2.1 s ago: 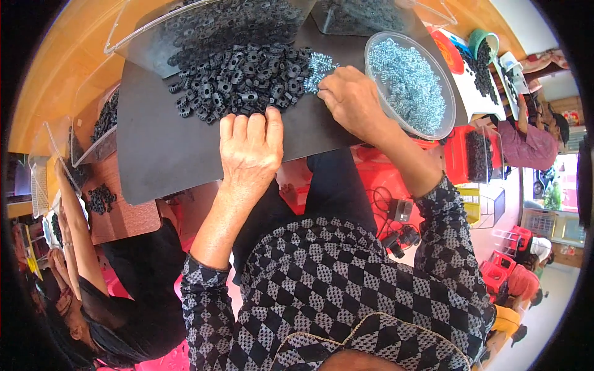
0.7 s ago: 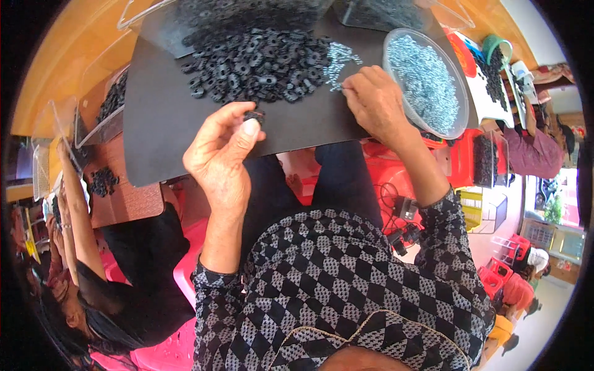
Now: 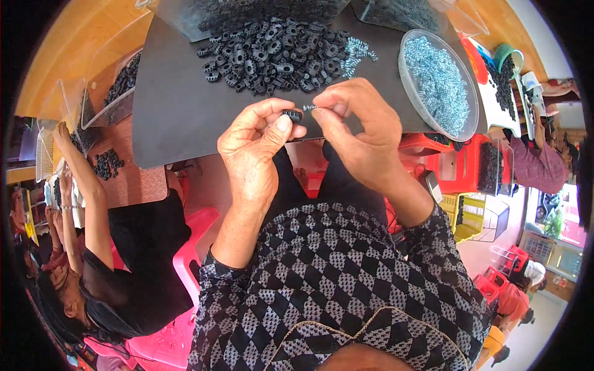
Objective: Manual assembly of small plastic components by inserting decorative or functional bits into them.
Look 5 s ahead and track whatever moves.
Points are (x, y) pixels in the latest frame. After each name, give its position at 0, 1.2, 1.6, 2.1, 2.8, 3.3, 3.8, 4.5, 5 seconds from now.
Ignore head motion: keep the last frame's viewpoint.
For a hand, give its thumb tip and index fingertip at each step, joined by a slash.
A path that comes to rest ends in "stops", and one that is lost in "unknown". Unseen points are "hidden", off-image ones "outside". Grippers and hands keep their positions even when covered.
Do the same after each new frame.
black plastic cord-lock housing: (292, 116) (291, 141) (272, 137) (271, 136) (293, 135) (294, 136) (295, 139) (299, 148) (295, 145)
small metal spring: (308, 108) hidden (274, 136) hidden hidden hidden hidden hidden hidden
small black plastic plunger: hidden (273, 100) (273, 100) (283, 111) (300, 128) (299, 134) (300, 134) (305, 144) (300, 142)
left hand: (288, 116)/(287, 102) (296, 148)/(291, 136) (273, 143)/(269, 128) (274, 140)/(272, 129) (292, 139)/(291, 127) (295, 140)/(293, 127) (297, 143)/(294, 131) (302, 152)/(299, 142) (299, 148)/(296, 141)
right hand: (320, 112)/(326, 104) (304, 144)/(301, 134) (283, 107)/(281, 95) (294, 114)/(291, 104) (309, 126)/(304, 114) (311, 133)/(303, 120) (308, 135)/(306, 125) (314, 144)/(312, 136) (309, 143)/(310, 136)

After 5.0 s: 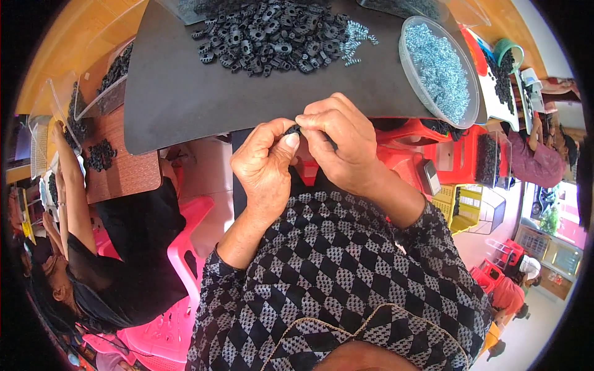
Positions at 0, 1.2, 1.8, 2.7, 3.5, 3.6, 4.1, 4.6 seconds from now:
black plastic cord-lock housing: (291, 131) (321, 114) (393, 38) hidden hidden hidden hidden hidden
left hand: (295, 134)/(292, 127) (310, 119)/(314, 109) (284, 95)/(287, 80) (295, 90)/(295, 71) (291, 91)/(290, 80) stops
right hand: (307, 129)/(307, 120) (321, 127)/(334, 98) (386, 50)/(403, 24) outside (360, 72)/(361, 64) (358, 70)/(360, 63) (361, 67)/(364, 61) (345, 80)/(344, 69)

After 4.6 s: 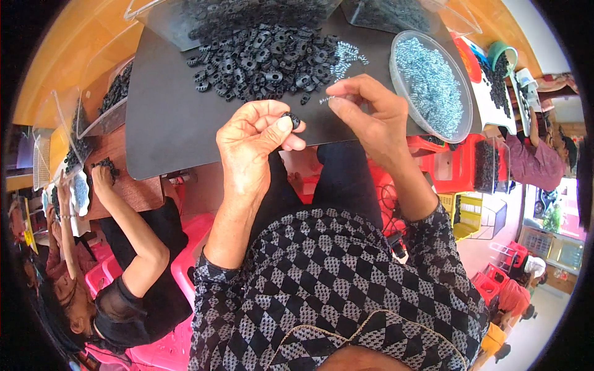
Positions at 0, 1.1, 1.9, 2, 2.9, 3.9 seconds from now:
black plastic cord-lock housing: (291, 121) (292, 140) (282, 135) (282, 137) (294, 142) (291, 148)
small metal spring: (326, 99) hidden (284, 132) (285, 133) hidden hidden
small black plastic plunger: (304, 99) (304, 99) (316, 96) (315, 99) (299, 137) (296, 143)
left hand: (288, 117)/(286, 104) (293, 142)/(292, 131) (280, 139)/(279, 128) (282, 140)/(280, 131) (296, 147)/(294, 133) (293, 151)/(290, 139)
right hand: (335, 103)/(334, 92) (302, 147)/(302, 135) (318, 102)/(322, 94) (319, 108)/(320, 96) (307, 133)/(305, 130) (307, 144)/(305, 134)

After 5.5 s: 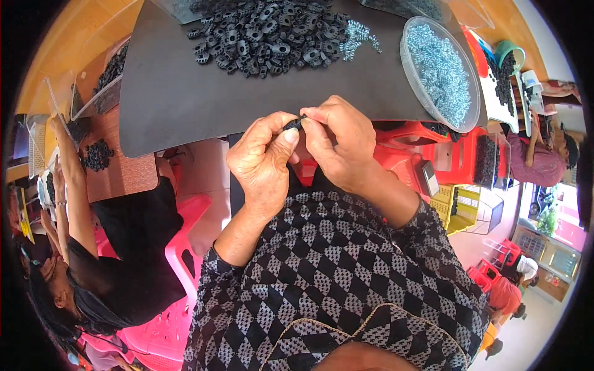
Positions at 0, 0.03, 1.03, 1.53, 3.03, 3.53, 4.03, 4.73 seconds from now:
black plastic cord-lock housing: (292, 125) (292, 125) (297, 130) (300, 132) (327, 112) outside hidden hidden
black plastic cord-lock housing: hidden hidden hidden hidden hidden hidden (296, 83) (297, 106)
left hand: (297, 130)/(294, 119) (297, 129)/(293, 119) (286, 126)/(292, 124) (292, 132)/(298, 129) (310, 115)/(311, 109) (299, 70)/(299, 55) (294, 88)/(292, 76) (293, 108)/(295, 94)
right hand: (307, 120)/(307, 111) (307, 120)/(307, 112) (297, 147)/(305, 113) (302, 141)/(307, 114) (326, 118)/(333, 91) outside outside (373, 57)/(370, 47)

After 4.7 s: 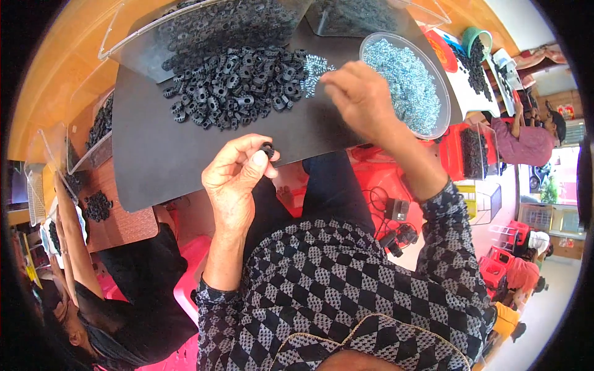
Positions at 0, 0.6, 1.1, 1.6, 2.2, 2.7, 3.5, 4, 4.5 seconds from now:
small metal spring: hidden (316, 95) (310, 101) (303, 108) (280, 151) (277, 150) (273, 150) (271, 146) (261, 149)
left hand: (264, 153)/(264, 139) (270, 157)/(269, 142) (270, 156)/(267, 141) (265, 147)/(266, 132) (273, 157)/(271, 144) (278, 162)/(278, 149) (269, 157)/(265, 145) (267, 155)/(265, 140) (263, 157)/(261, 143)
right hand: (332, 86)/(328, 78) (323, 103)/(327, 94) (322, 95)/(328, 91) (312, 116)/(317, 113) (291, 144)/(294, 150) (285, 153)/(290, 158) (296, 109)/(298, 101) (288, 139)/(280, 131) (286, 144)/(279, 137)

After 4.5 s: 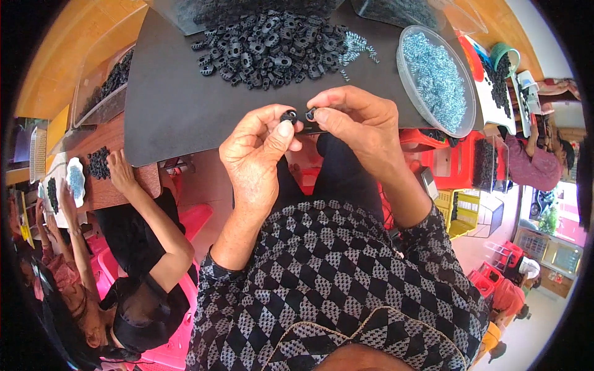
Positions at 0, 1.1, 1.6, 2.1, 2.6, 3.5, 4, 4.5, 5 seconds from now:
black plastic cord-lock housing: (289, 118) (290, 118) (293, 122) (298, 126) (297, 124) (304, 130) (301, 135) (297, 129) (299, 129)
small black plastic plunger: (311, 115) hidden (312, 120) (310, 123) (316, 122) (310, 127) (305, 131) (303, 125) (309, 127)
left hand: (293, 123)/(292, 109) (291, 124)/(285, 110) (291, 127)/(290, 110) (296, 130)/(299, 117) (295, 127)/(301, 118) (302, 133)/(306, 123) (301, 139)/(303, 129) (300, 133)/(299, 120) (300, 133)/(298, 124)
right hand: (319, 114)/(312, 106) (306, 133)/(304, 123) (326, 114)/(320, 103) (323, 117)/(316, 112) (331, 115)/(324, 108) (322, 126)/(322, 119) (316, 128)/(322, 126) (313, 124)/(314, 118) (312, 134)/(309, 124)

